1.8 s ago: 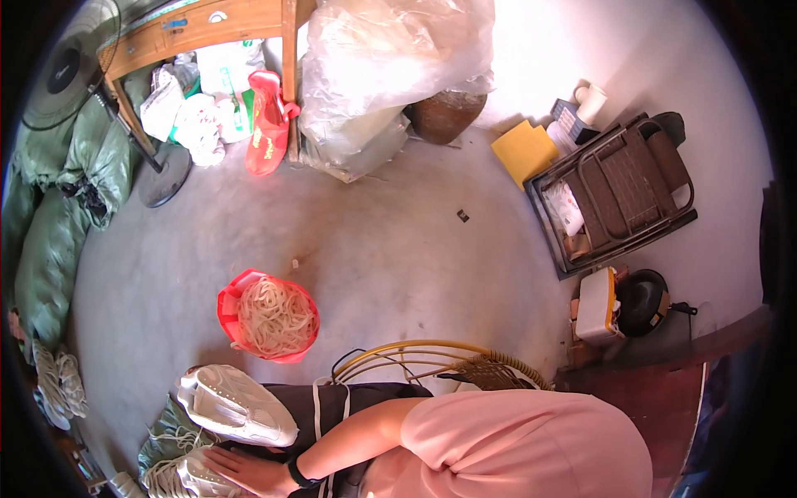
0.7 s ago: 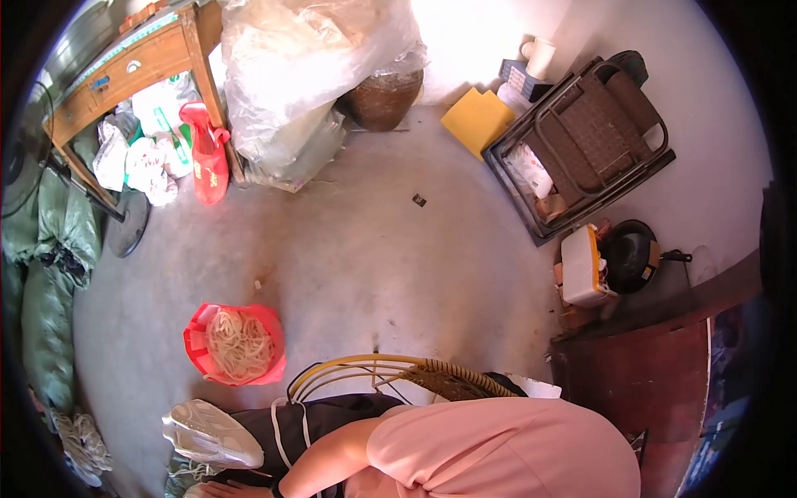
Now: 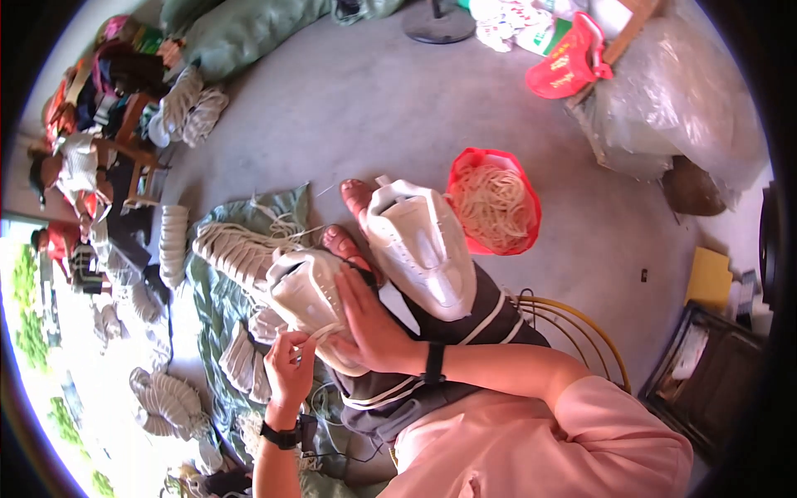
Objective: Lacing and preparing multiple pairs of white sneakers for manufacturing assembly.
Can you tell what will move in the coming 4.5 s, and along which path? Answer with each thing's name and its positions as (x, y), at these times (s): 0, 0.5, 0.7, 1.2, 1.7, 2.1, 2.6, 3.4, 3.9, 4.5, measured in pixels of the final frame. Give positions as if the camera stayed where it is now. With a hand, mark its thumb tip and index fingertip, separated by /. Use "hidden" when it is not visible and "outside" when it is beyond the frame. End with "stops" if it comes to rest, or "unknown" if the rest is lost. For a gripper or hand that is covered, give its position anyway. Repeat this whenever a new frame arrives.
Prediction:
white sneaker upper: (314, 305) (218, 366) (217, 366) (225, 368) (222, 372) (223, 375) (226, 373) stops
flat white shoelace: (321, 334) (238, 408) (230, 406) (224, 389) (221, 355) (228, 352) (222, 363) (243, 385) (236, 412) (242, 411)
left hand: (314, 339)/(308, 341) (260, 426)/(259, 417) (232, 411)/(231, 407) (224, 397)/(217, 400) (226, 406)/(223, 408) (227, 413)/(224, 414) (221, 417)/(219, 419) (218, 451)/(220, 454) (213, 469)/(214, 470) (226, 476)/(229, 480)
right hand: (335, 337)/(345, 273) (241, 400)/(216, 384) (249, 405)/(247, 398) (273, 439)/(272, 419) (252, 209)/(286, 241) (299, 159)/(309, 190) (284, 185)/(285, 200) (246, 306)/(227, 263) (207, 391)/(175, 348) (209, 382)/(184, 341)

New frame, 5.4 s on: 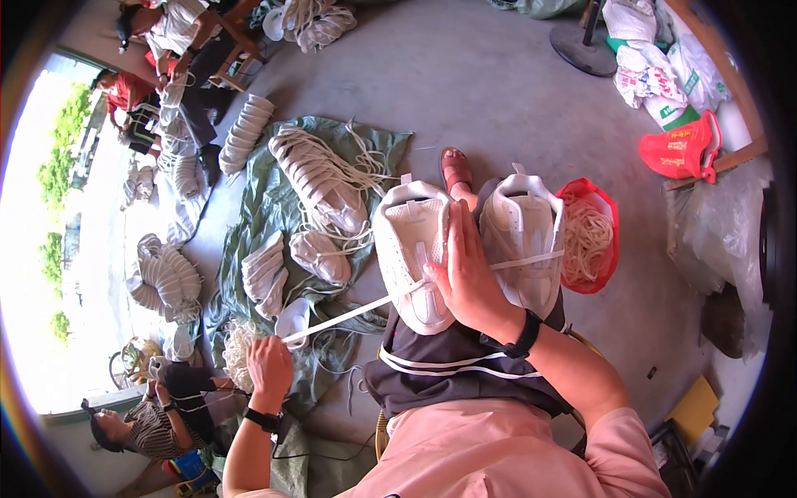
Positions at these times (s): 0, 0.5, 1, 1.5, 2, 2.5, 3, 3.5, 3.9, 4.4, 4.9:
white sneaker upper: (415, 255) (415, 261) (416, 266) (419, 270) (425, 273) (424, 275) (421, 275) (423, 275) (421, 275) stops
flat white shoelace: (380, 303) (351, 307) (332, 318) (325, 331) (323, 334) (317, 342) (312, 349) (318, 346) (317, 343) (318, 345) (310, 350)
left hand: (287, 343)/(283, 346) (219, 342)/(216, 345) (187, 364)/(186, 367) (168, 388)/(169, 392) (163, 400)/(162, 398) (156, 410)/(158, 420) (147, 406)/(149, 421) (154, 416)/(156, 422) (150, 423)/(151, 424) stops
right hand: (437, 261)/(462, 203) (430, 269)/(456, 210) (428, 277)/(454, 217) (436, 281)/(463, 220) (443, 285)/(471, 224) (442, 287)/(470, 225) (437, 289)/(467, 226) (442, 289)/(471, 229) (440, 289)/(471, 227) (442, 289)/(472, 227) (436, 298)/(466, 240)

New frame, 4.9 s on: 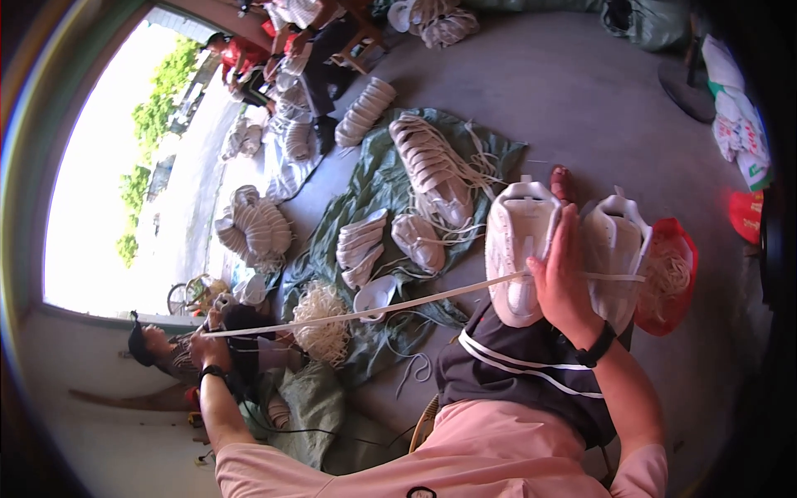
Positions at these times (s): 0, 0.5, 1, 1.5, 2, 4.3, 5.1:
flat white shoelace: (396, 306) (377, 307) (391, 306) (519, 314) (528, 308) (523, 286) (508, 286)
left hand: (213, 331)/(210, 332) (201, 331)/(203, 329) (201, 319)/(203, 318) (417, 279)/(424, 279) (498, 266)/(501, 268) (513, 261)/(509, 262) (509, 259)/(507, 257)
right hand: (538, 257)/(570, 210) (499, 281)/(486, 246) (502, 286)/(511, 285) (470, 457)/(473, 431) (486, 489)/(474, 477) (472, 383)/(464, 349) (477, 353)/(464, 326)

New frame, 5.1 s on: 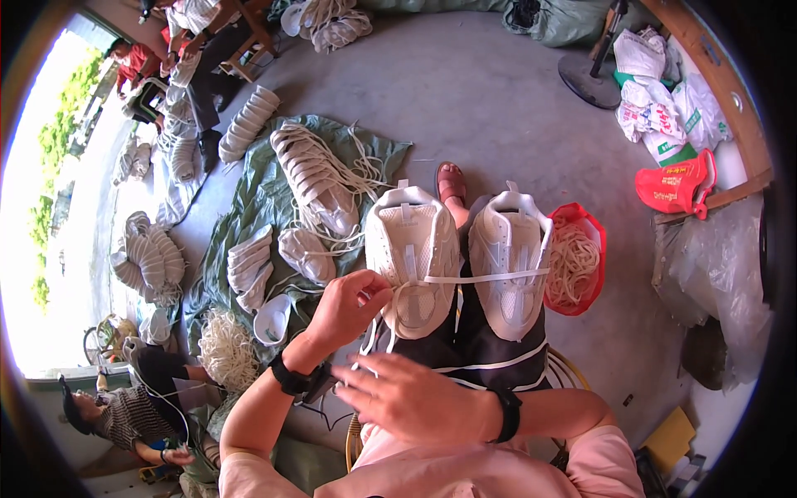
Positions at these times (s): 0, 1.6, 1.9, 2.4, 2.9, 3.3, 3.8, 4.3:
white sneaker upper: (412, 261) (406, 252) (408, 251) (412, 250) (417, 248) (421, 247) (426, 245) (435, 253)
flat white shoelace: (395, 321) (387, 304) (392, 301) (411, 273) (409, 268) (416, 265) (436, 263) (456, 282)
left hand: (391, 292)/(389, 289) (397, 278)/(389, 275) (404, 273)/(395, 270) (412, 271)/(401, 268) (408, 267)/(404, 263) (414, 264)/(411, 259) (435, 264)/(430, 258) (456, 283)/(450, 278)
right hand: (371, 410)/(349, 383) (415, 258)/(457, 203) unknown

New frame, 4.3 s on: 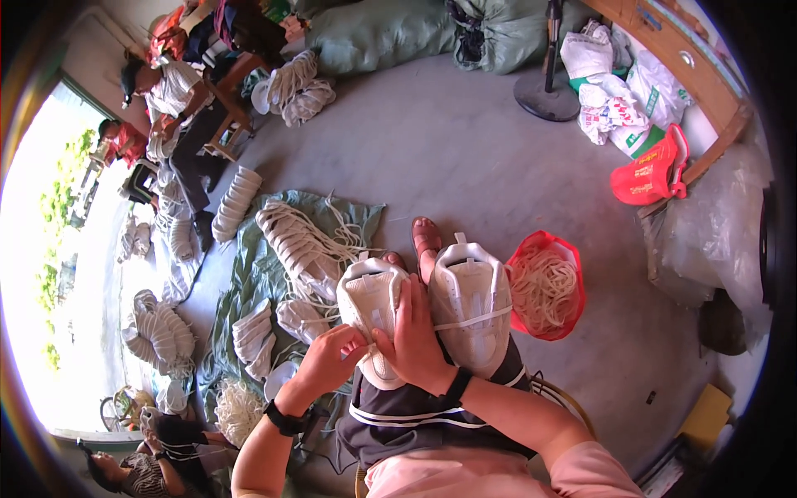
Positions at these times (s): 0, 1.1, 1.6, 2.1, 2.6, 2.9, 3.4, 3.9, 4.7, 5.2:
white sneaker upper: (375, 320) (369, 409) (371, 397) (358, 342) (348, 312) (343, 306) (340, 309) (338, 313) (337, 320) (338, 319)
flat white shoelace: (370, 347) (369, 430) (368, 420) (358, 369) (348, 341) (344, 334) (339, 335) (336, 338) (335, 345) (334, 346)
left hand: (368, 348)/(364, 344) (366, 432)/(361, 425) (369, 421)/(363, 414) (356, 370)/(352, 365) (344, 341)/(342, 337) (341, 334)/(339, 332) (334, 335)/(332, 331) (332, 339)/(329, 335) (330, 344)/(327, 342) (329, 346)/(328, 340)
right hand: (381, 331)/(413, 280) (378, 414)/(417, 372) (380, 404)/(421, 359) (367, 355)/(403, 307) (356, 327)/(389, 279) (351, 321)/(382, 274) (348, 322)/(380, 276) (344, 325)/(376, 278) (343, 331)/(375, 284) (345, 330)/(375, 285)

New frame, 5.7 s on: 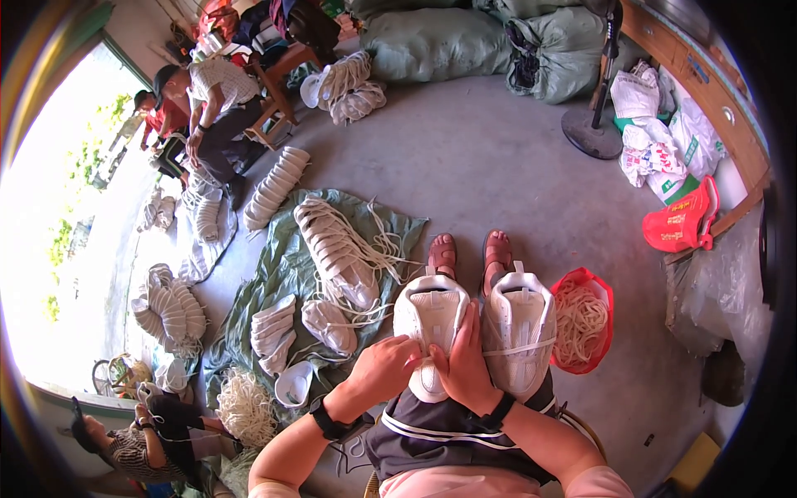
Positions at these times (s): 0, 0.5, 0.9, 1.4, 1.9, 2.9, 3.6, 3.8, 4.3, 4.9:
left hand: (422, 359)/(418, 356) (422, 360)/(419, 355) (423, 363)/(418, 358) (419, 362)/(416, 359) (421, 367)/(415, 364) (420, 366)/(415, 362) (418, 365)/(415, 361) (419, 363)/(415, 359) (425, 366)/(436, 343) (425, 372)/(433, 357)

